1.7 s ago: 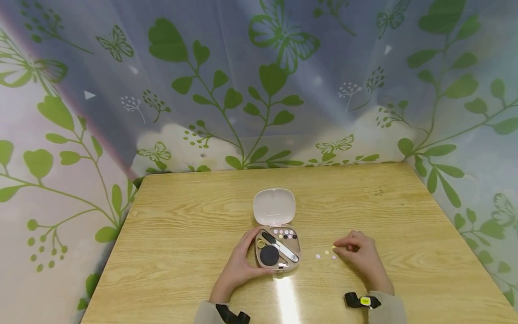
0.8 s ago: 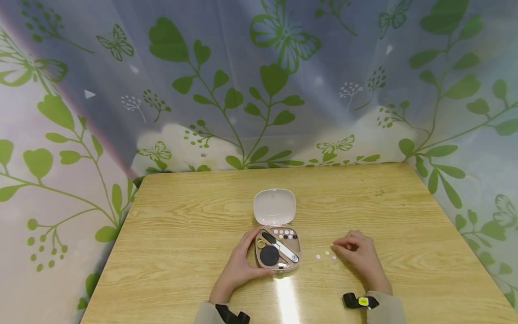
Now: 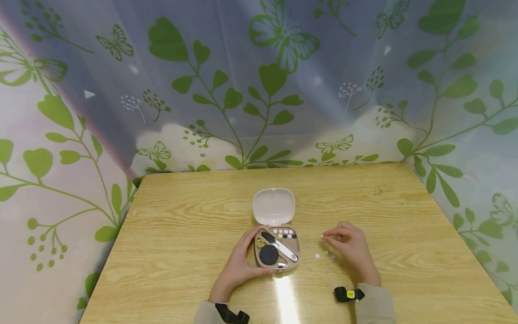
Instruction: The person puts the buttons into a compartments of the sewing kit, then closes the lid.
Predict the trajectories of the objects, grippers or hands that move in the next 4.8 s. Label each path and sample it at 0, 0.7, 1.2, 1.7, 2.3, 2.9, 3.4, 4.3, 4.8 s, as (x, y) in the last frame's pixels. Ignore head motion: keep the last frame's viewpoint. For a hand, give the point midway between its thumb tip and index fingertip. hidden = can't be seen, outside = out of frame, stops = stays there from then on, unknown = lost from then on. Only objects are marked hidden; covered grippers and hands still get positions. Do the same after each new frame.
small yellow button: (321, 236) (303, 231) (291, 233) (287, 240) stops
right hand: (322, 234) (305, 228) (291, 231) (286, 237) (286, 238) (287, 236) (298, 233) (318, 238) (322, 246)

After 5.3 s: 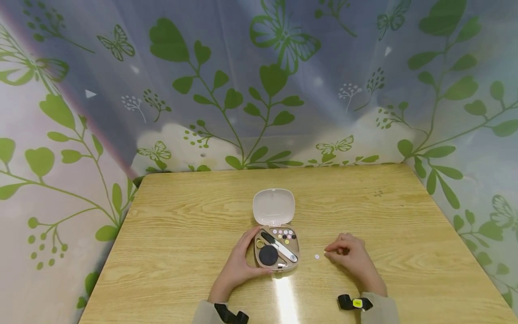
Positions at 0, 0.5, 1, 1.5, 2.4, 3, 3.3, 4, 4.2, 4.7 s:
small yellow button: (325, 252) (325, 251) (322, 248) (317, 241) (301, 236) (291, 241) stops
right hand: (322, 248) (323, 247) (320, 244) (317, 239) (300, 234) (290, 238) (290, 237) (289, 238) (290, 238) (299, 234)

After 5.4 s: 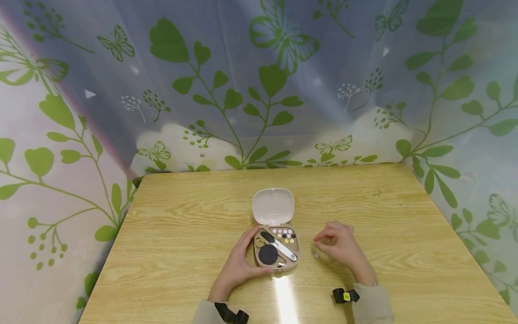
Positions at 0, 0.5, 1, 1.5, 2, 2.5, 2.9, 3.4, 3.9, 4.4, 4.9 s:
small white button: (316, 256) (316, 256) (316, 255) (316, 255) (316, 254) (312, 249) (309, 244) (297, 241) (292, 244) stops
right hand: (312, 240) (314, 247) (313, 251) (314, 251) (314, 250) (311, 246) (307, 240) (297, 238) (291, 241) (290, 241) (294, 239)

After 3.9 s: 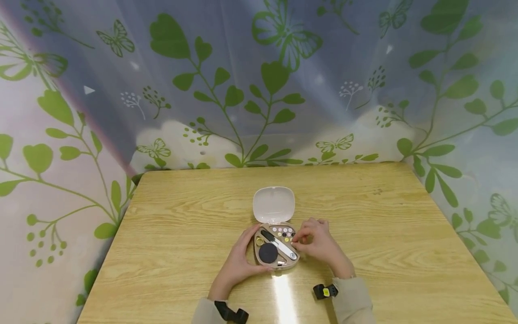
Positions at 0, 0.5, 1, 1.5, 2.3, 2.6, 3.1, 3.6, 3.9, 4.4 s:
right hand: (291, 240) (290, 240) (294, 237) (308, 236) (327, 243) stops

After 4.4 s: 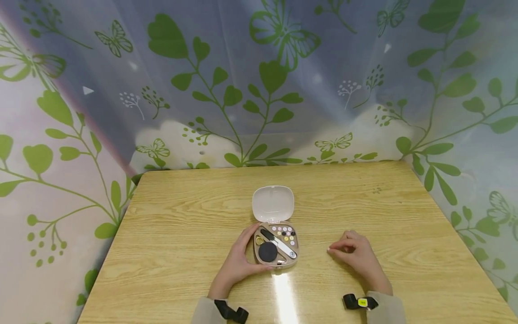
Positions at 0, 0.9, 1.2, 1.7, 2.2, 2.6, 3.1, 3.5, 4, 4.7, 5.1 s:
small pale pink button: (328, 249) (319, 239) (313, 236) (298, 236) (285, 234) (283, 236) (282, 234) (280, 232) (276, 229) stops
right hand: (326, 245) (318, 236) (313, 234) (298, 233) (285, 232) (282, 232) (281, 232) (279, 230) (276, 227) stops

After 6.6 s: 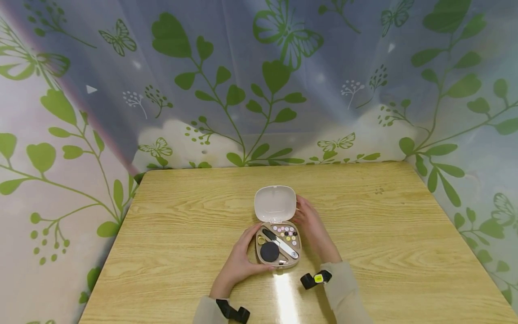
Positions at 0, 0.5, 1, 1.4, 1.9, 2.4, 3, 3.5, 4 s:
right hand: (295, 195) (295, 196) (293, 210) (291, 217) (293, 232) stops

